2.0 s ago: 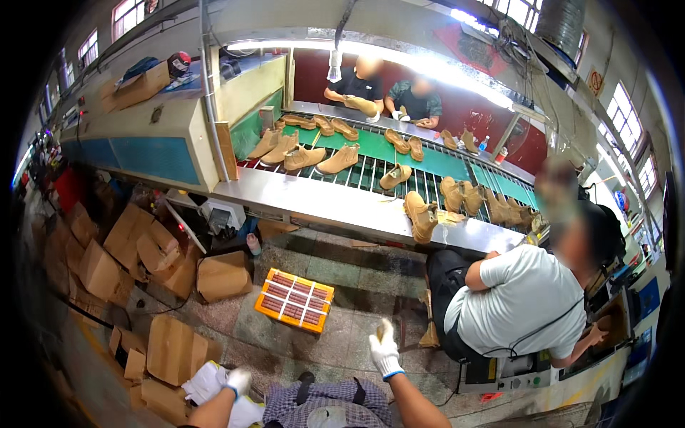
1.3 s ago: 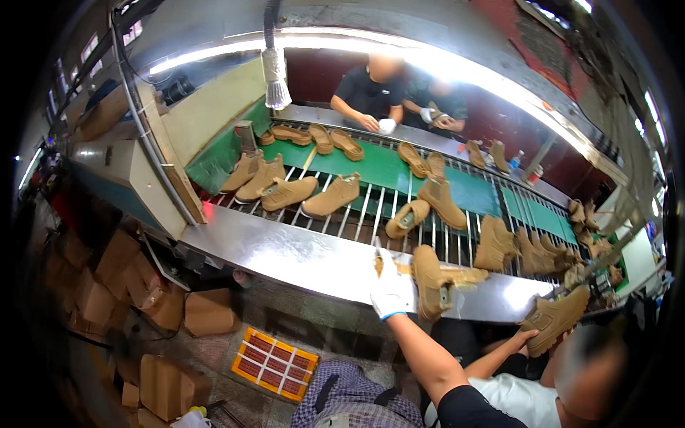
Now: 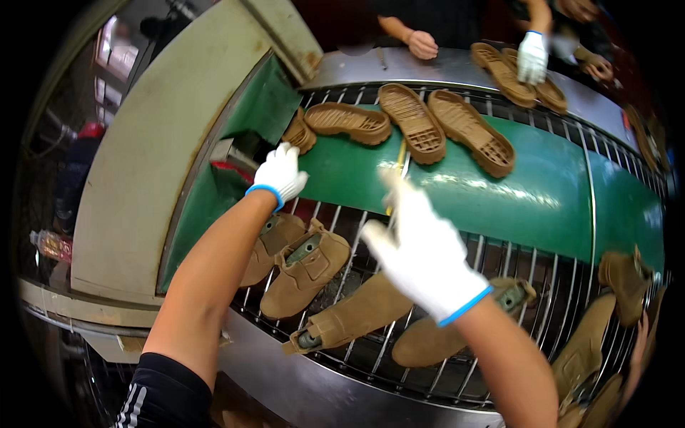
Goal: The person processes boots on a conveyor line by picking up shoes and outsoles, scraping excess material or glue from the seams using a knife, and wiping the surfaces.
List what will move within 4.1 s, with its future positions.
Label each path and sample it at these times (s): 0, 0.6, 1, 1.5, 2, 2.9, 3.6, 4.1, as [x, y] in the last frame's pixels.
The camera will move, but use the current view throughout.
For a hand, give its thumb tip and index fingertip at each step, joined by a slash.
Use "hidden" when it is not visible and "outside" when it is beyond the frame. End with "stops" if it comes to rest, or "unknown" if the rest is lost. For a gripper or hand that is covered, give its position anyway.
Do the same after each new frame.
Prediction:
tan rubber outsole: [412, 123] [415, 160] [453, 319] outside [313, 409] [305, 387] [268, 420] [318, 357]
tan rubber outsole: [348, 122] [346, 147] [354, 247] [236, 393] [238, 359] stops
tan suede boot upper: [305, 273] [305, 273] [305, 273] [305, 273] [305, 273] [349, 308] outside outside
left hand: [302, 178]/[294, 152] [383, 187]/[371, 179] [329, 333]/[324, 289] outside [249, 413]/[237, 408] outside outside [329, 338]/[316, 299]
right hand: [375, 230]/[390, 178] [414, 208]/[426, 198] [456, 377]/[476, 337] outside outside [334, 282]/[360, 261] outside outside

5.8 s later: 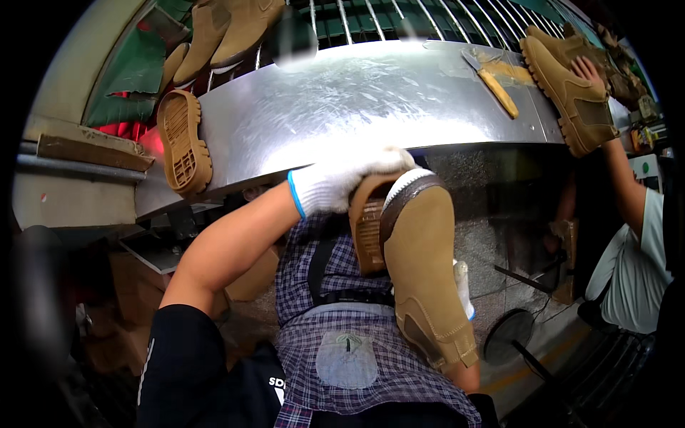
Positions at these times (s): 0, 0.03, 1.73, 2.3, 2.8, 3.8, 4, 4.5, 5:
tan rubber outsole: [370, 223] [368, 217] [380, 204] [391, 198] [316, 125] [338, 96] [236, 49] [356, 38] [327, 4]
tan suede boot upper: [426, 267] [425, 266] [416, 249] [426, 251] [314, 237] [288, 242] [125, 116] [221, 58] [224, 2]
left hand: [405, 160]/[415, 169] [403, 156]/[414, 167] [425, 155]/[438, 165] [423, 140]/[448, 149] [310, 127]/[333, 114] [262, 220]/[324, 204] [157, 126]/[205, 91] [221, 104]/[201, 60] [271, 93]/[244, 45]
right hand: [458, 262]/[415, 257] [459, 262]/[414, 255] [431, 261]/[402, 259] [450, 248]/[419, 246] [371, 234]/[372, 237] [515, 271]/[525, 89] [462, 154]/[441, 47] [409, 21]/[348, 9] outside

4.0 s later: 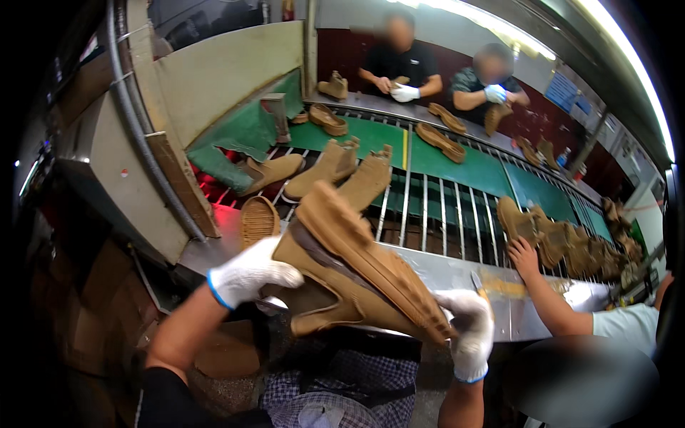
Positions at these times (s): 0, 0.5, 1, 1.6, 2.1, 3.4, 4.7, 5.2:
tan rubber outsole: [375, 260] [417, 244] [422, 238] [447, 243] [462, 255] [396, 364] [398, 365] [416, 324]
tan suede boot upper: [337, 289] [348, 249] [386, 255] [412, 256] [445, 265] [366, 362] [372, 358] [374, 315]
left hand: [307, 270]/[323, 247] [340, 273]/[328, 219] [376, 290]/[362, 235] [404, 289]/[382, 242] [421, 279]/[418, 241] [344, 415]/[354, 410] [335, 419]/[358, 415] [355, 339]/[372, 319]
right hand: [453, 354]/[466, 290] [455, 244]/[420, 216] [438, 265]/[429, 196] [453, 267]/[458, 213] [454, 281]/[467, 257] [399, 413]/[424, 386] [405, 335]/[410, 325] [434, 264]/[441, 264]

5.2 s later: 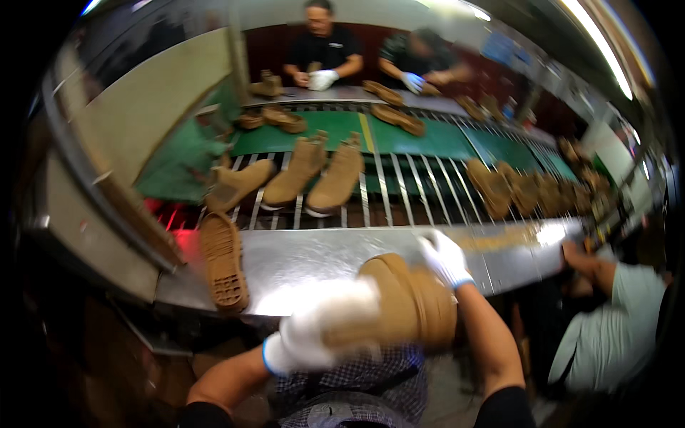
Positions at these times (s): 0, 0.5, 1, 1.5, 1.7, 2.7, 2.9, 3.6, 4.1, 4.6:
wooden-handled knife: [461, 252] [457, 244] [329, 259] [322, 255] [325, 254] [368, 239] [377, 245] [416, 243] [444, 265] [444, 265]
tan rubber outsole: [428, 303] [346, 245] [355, 240] [354, 232] [348, 235] [346, 228] [351, 230] [349, 221] [342, 223] [358, 315]
tan suede boot upper: [385, 305] [346, 277] [341, 283] [337, 280] [332, 283] [325, 278] [327, 281] [334, 260] [353, 293] [338, 353]
left hand: [373, 333]/[384, 309] [325, 307]/[303, 301] [331, 281]/[303, 235] [329, 261]/[307, 226] [322, 268]/[300, 231] [359, 248]/[348, 211] [361, 250]/[349, 213] [347, 248]/[350, 199] [356, 274]/[335, 212] [349, 279]/[353, 290]
right hand: [419, 239]/[425, 238] [456, 246]/[454, 245] [345, 268]/[363, 263] [324, 261]/[344, 258] [330, 262]/[348, 254] [371, 245]/[384, 241] [379, 256]/[390, 249] [409, 245]/[416, 251] [399, 307]/[414, 268] [355, 334]/[359, 327]

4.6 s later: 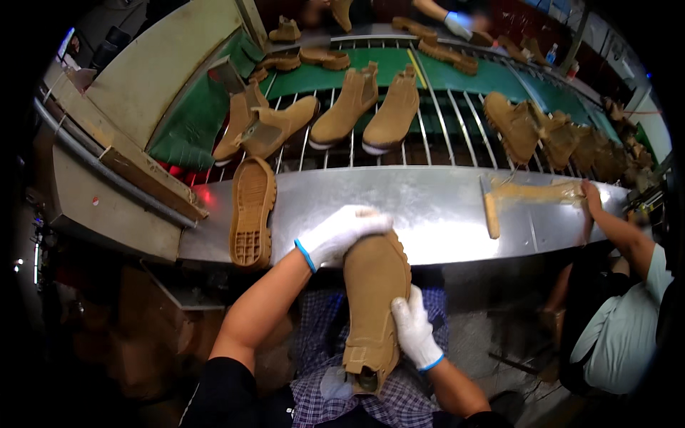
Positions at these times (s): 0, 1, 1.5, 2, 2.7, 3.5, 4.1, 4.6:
tan rubber outsole: [398, 262] [483, 127] [478, 118] hidden hidden hidden hidden hidden
tan rubber outsole: [253, 213] [253, 213] [253, 213] [253, 213] [253, 213] [311, 211] [437, 300] [475, 289]
tan suede boot upper: [375, 305] [475, 125] [485, 117] hidden hidden hidden hidden hidden
tan suede boot upper: [345, 108] [345, 108] [345, 108] [396, 94] [391, 103] [462, 296] [483, 304] [488, 328]
left hand: [389, 222]/[393, 234] [377, 136]/[362, 115] [347, 136]/[327, 119] [390, 145]/[374, 111] [405, 97]/[401, 99] [323, 149]/[294, 139] [434, 328]/[450, 266] [483, 286]/[494, 261]
right hand: [393, 286]/[398, 275] [464, 163]/[475, 150] [416, 240]/[418, 227] [458, 241]/[466, 220] [454, 233]/[456, 224] [489, 296]/[452, 297] [502, 309]/[461, 313] [510, 322]/[467, 321]

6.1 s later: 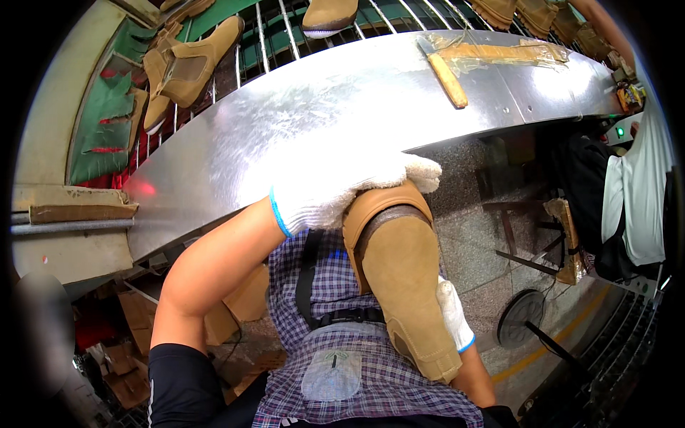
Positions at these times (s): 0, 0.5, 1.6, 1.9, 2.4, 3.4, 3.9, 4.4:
wooden-handled knife: [443, 74] [443, 74] [443, 74] [443, 74] [443, 74] [400, 185] [342, 172] [302, 150]
tan rubber outsole: [362, 230] [362, 226] [368, 236] [359, 235] [302, 148] [303, 152] [303, 143] [287, 143]
tan suede boot upper: [409, 289] [407, 288] [413, 283] [403, 283] [316, 243] [310, 235] [310, 230] [299, 228]
left hand: [400, 172]/[429, 174] [405, 178]/[428, 180] [412, 176]/[436, 178] [370, 173]/[405, 174] [260, 112]/[311, 115] [295, 125]/[328, 139] [296, 118]/[330, 133] [292, 118]/[328, 135]
right hand: [439, 276]/[406, 271] [435, 273]/[405, 270] [437, 276]/[410, 270] [429, 268]/[404, 274] [346, 246]/[346, 233] [418, 204]/[410, 183] [339, 186]/[352, 195] [310, 178]/[338, 187]

